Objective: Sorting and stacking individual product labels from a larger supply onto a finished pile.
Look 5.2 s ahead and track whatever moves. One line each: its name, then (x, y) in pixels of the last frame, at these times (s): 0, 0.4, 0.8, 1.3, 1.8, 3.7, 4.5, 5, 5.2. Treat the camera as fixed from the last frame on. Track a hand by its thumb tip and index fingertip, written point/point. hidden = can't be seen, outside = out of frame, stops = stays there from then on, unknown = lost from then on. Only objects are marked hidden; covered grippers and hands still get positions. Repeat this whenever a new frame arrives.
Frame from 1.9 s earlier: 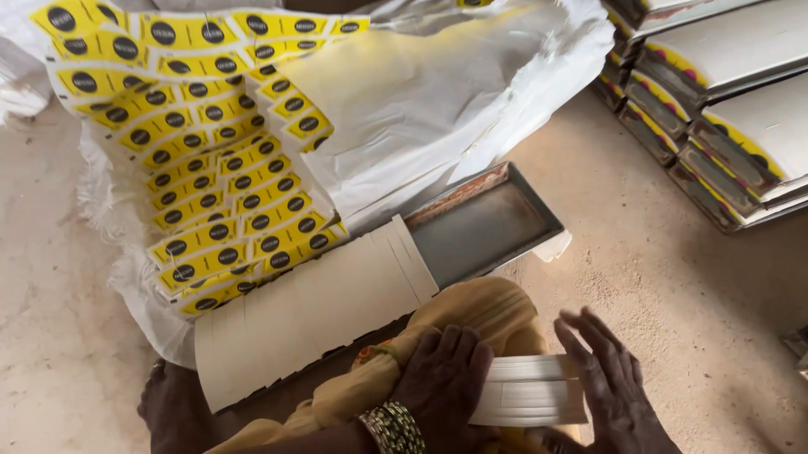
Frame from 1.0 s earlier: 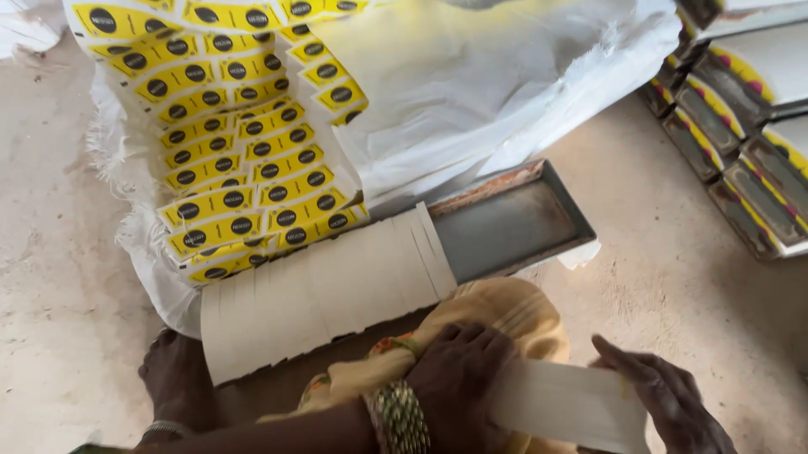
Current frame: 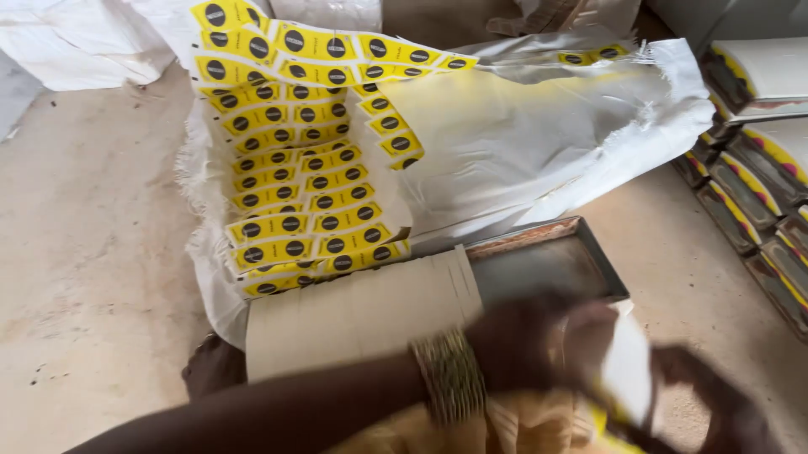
stack of yellow Nescafe labels: (619, 378) (627, 323) (660, 343) outside outside hidden (498, 278) hidden hidden
left hand: (588, 377)/(584, 330) (399, 351)/(373, 346) (429, 304)/(429, 288) outside outside outside (367, 300)/(380, 268) (364, 369)/(368, 341) (351, 379)/(355, 350)
right hand: (653, 369)/(665, 320) (634, 347)/(658, 292) (669, 370)/(680, 315) outside outside unknown

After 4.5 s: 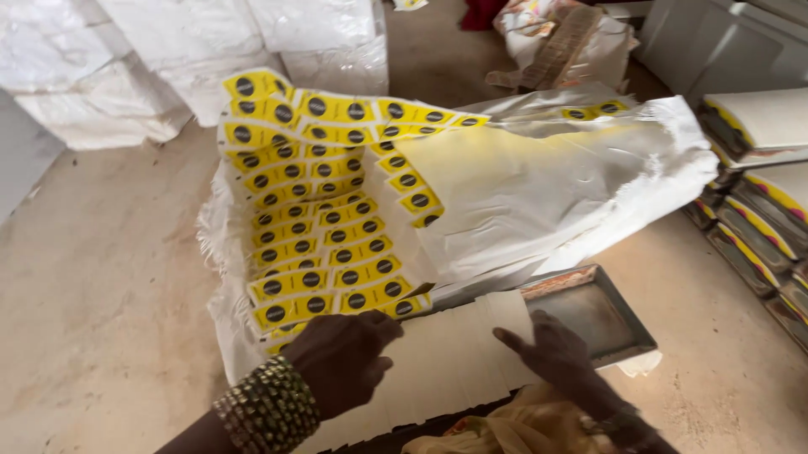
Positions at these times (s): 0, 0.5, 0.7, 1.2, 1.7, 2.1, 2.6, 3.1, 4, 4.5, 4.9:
left hand: (387, 367)/(398, 334) (384, 439)/(387, 408) (372, 451)/(374, 418) outside/(352, 434) (293, 427)/(292, 398) (287, 259)/(284, 247) (34, 362)/(43, 337) (102, 250)/(94, 244) (303, 257)/(278, 271) (297, 240)/(276, 260) (290, 242)/(276, 267)
right hand: (498, 336)/(536, 321) (473, 316)/(468, 291) (473, 315)/(471, 304) (468, 319)/(467, 293) (429, 331)/(424, 290) (331, 330)/(324, 297) (352, 324)/(351, 293) (355, 316)/(357, 303) (350, 290)/(346, 266) (344, 298)/(344, 276) (344, 297)/(345, 277)

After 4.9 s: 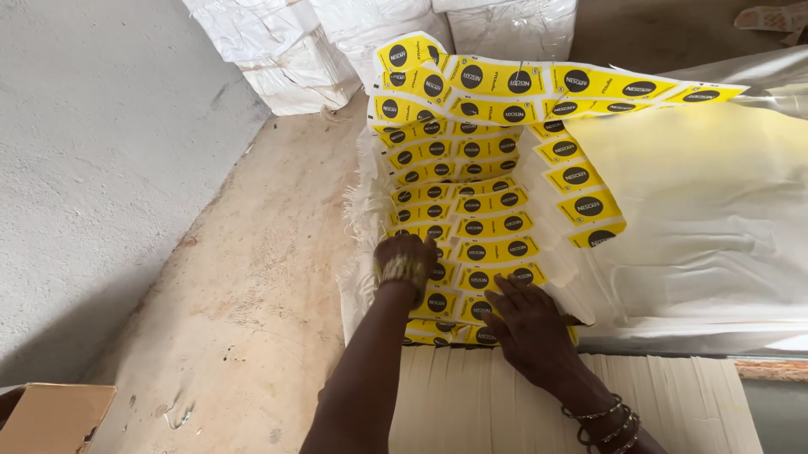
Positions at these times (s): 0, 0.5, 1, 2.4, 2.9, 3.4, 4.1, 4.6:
stack of yellow Nescafe labels: (423, 269) (455, 228) (288, 261) outside outside outside outside outside
left hand: (435, 238)/(418, 261) (448, 262)/(432, 244) (270, 218)/(282, 240) outside outside (748, 323)/outside (717, 381)/(733, 399) outside
right hand: (488, 319)/(491, 293) (489, 317)/(489, 285) (492, 328)/(484, 301) outside outside unknown

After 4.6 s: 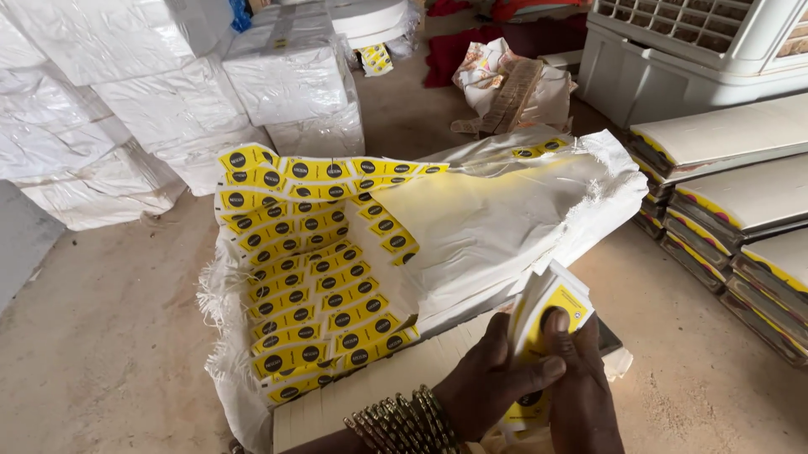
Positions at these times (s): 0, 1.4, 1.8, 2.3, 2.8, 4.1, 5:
stack of yellow Nescafe labels: (545, 338) outside outside outside outside outside outside
left hand: (539, 347)/(536, 319) outside/(536, 434) outside/(555, 442) outside/(538, 431) outside/(565, 428) outside outside
right hand: (568, 315)/(550, 296) outside outside/(604, 434) outside outside outside outside/(599, 440)

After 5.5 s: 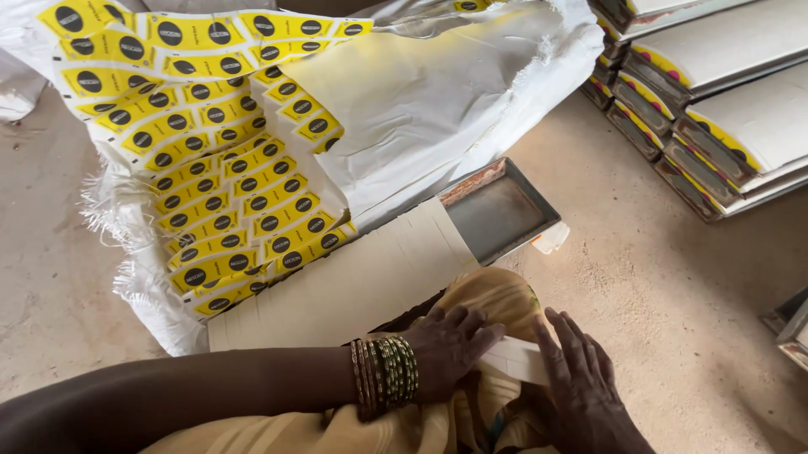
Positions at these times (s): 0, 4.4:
stack of yellow Nescafe labels: (515, 359) (679, 325)
left hand: (472, 368)/(495, 324) (642, 248)/(646, 287)
right hand: (531, 386)/(538, 316) (540, 380)/(521, 352)

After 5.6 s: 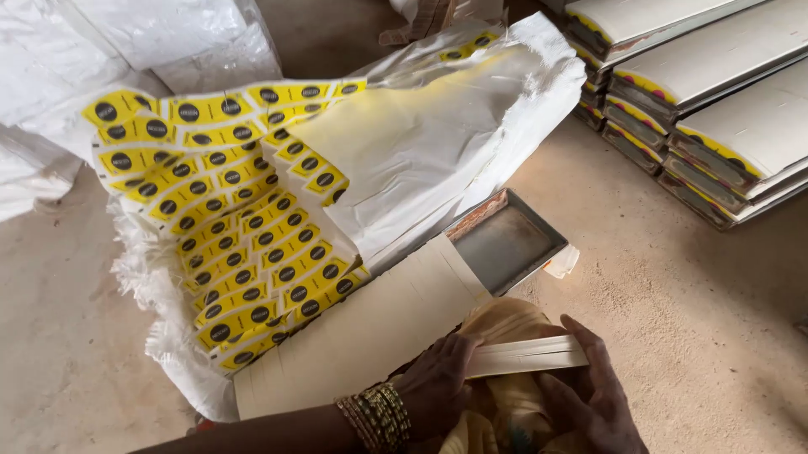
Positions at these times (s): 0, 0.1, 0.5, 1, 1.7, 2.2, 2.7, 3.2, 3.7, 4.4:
stack of yellow Nescafe labels: (524, 357) (522, 355) (539, 352) (533, 352) (503, 364) (509, 238) (487, 268) hidden hidden hidden
left hand: (466, 388)/(477, 339) (470, 387)/(481, 330) (487, 370)/(486, 336) (481, 369)/(478, 331) (463, 374)/(463, 325) (389, 356)/(367, 287) (349, 397)/(355, 338) (362, 414)/(365, 364) (256, 444)/(252, 418) (233, 278)/(210, 271)
right hand: (545, 376)/(559, 322) (539, 375)/(560, 314) (561, 371)/(571, 326) (555, 367)/(567, 318) (529, 375)/(521, 332) (503, 246)/(520, 217) (475, 269)/(498, 257) (473, 255)/(498, 236) (403, 240)/(414, 222) (319, 278)/(316, 265)

